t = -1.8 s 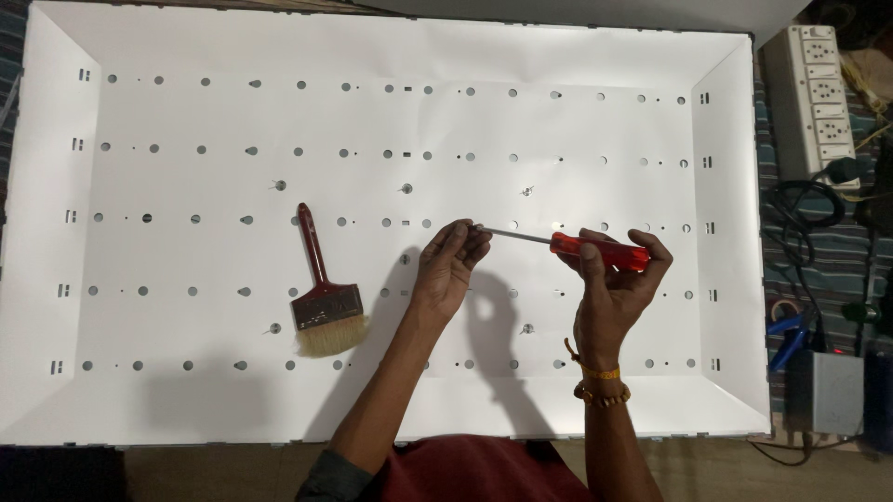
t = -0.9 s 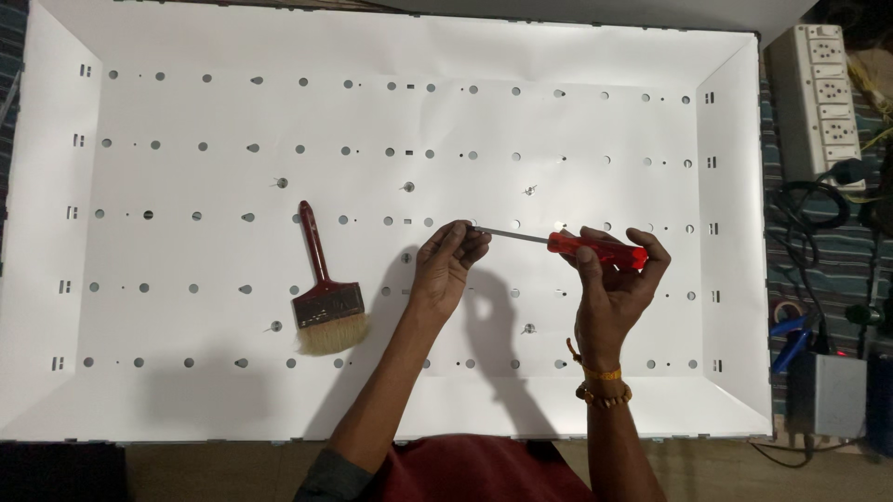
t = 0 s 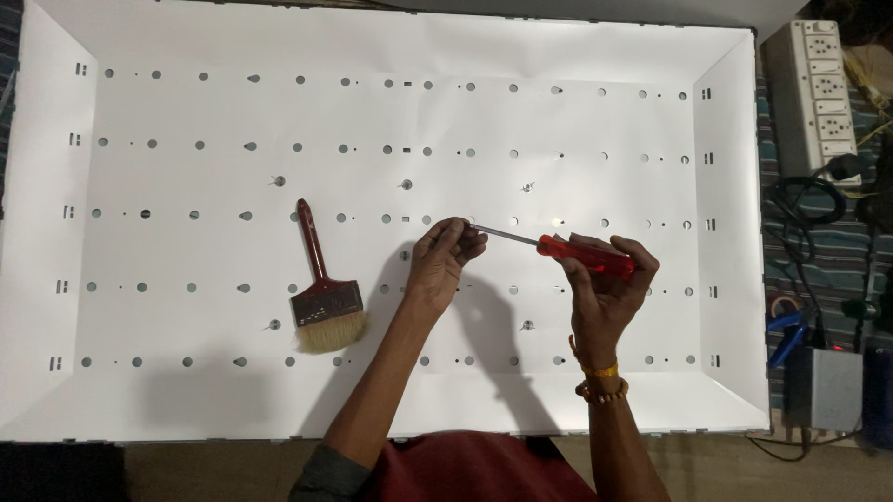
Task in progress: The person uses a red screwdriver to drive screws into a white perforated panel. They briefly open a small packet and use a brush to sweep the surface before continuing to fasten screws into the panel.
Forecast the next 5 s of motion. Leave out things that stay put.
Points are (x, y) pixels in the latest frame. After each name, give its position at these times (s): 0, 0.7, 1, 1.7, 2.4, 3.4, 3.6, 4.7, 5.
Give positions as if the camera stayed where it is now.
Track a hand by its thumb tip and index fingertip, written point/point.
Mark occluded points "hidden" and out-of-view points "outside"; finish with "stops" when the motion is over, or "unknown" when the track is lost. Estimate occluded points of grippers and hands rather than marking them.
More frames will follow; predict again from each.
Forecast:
red-handled screwdriver: (560, 248) (543, 92) (511, 27) (494, 14) (485, 29) (506, 30) (672, 101) (692, 251) (606, 255)
left hand: (458, 225)/(465, 225) (469, 209)/(485, 219) (489, 240)/(500, 252) (487, 240)/(499, 254) (488, 247)/(500, 258) (502, 252)/(501, 258) (552, 263)/(549, 259) (530, 233)/(533, 233) (486, 242)/(490, 243)
right hand: (568, 258)/(616, 237) (523, 94)/(581, 48) (501, 31)/outside (486, 8)/outside (470, 25)/outside (501, 36)/outside (662, 94)/(732, 56) (707, 250)/(769, 227) (619, 254)/(667, 223)

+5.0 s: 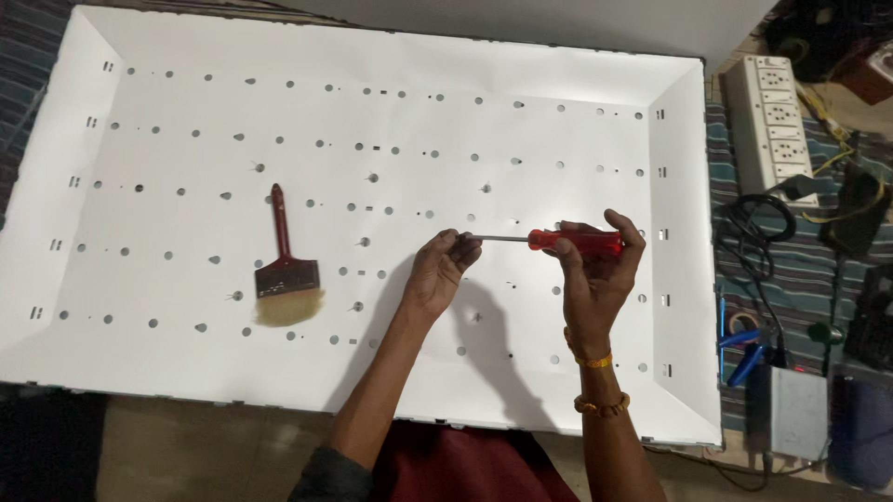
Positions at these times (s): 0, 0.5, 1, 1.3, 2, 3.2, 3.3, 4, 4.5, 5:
red-handled screwdriver: (551, 241) (448, 236) (391, 236) (372, 266) (329, 327) (305, 334) (303, 338) (289, 369) (427, 433) (542, 364)
paintbrush with dark red handle: (286, 264) (286, 264) (293, 249) (272, 247) (166, 222) (155, 239) stops
left hand: (451, 234)/(456, 236) (377, 234)/(384, 236) (351, 285)/(313, 239) (327, 297)/(309, 252) (241, 237)/(215, 222) (292, 234)/(295, 235) (292, 233)/(296, 235) (391, 239)/(388, 234) (528, 242)/(530, 240) (508, 229)/(510, 233)
right hand: (562, 240)/(607, 212) (458, 243)/(498, 208) (394, 239)/(440, 209) (375, 271)/(413, 238) (330, 342)/(336, 302) (300, 355)/(291, 317) (296, 358)/(278, 326) (283, 377)/(293, 350) (421, 433)/(450, 420) (551, 366)/(607, 365)

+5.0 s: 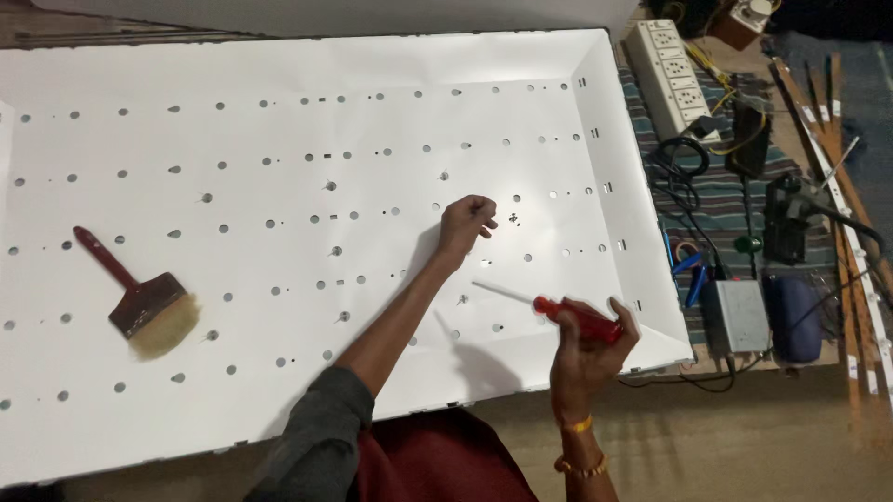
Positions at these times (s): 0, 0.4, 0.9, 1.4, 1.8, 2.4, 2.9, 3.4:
red-handled screwdriver: (557, 311) (479, 236) (418, 236) (347, 262) (321, 250) (306, 256) (300, 252) (285, 250)
left hand: (492, 207)/(494, 211) (393, 231)/(400, 229) (338, 238)/(345, 236) (282, 251)/(296, 253) (257, 247)/(272, 259) stops
right hand: (565, 311)/(612, 298) (494, 231)/(530, 206) (431, 230)/(467, 206) (347, 266)/(399, 235) (321, 254)/(334, 216) (306, 264)/(314, 221) (296, 256)/(303, 214) (278, 251)/(280, 208)

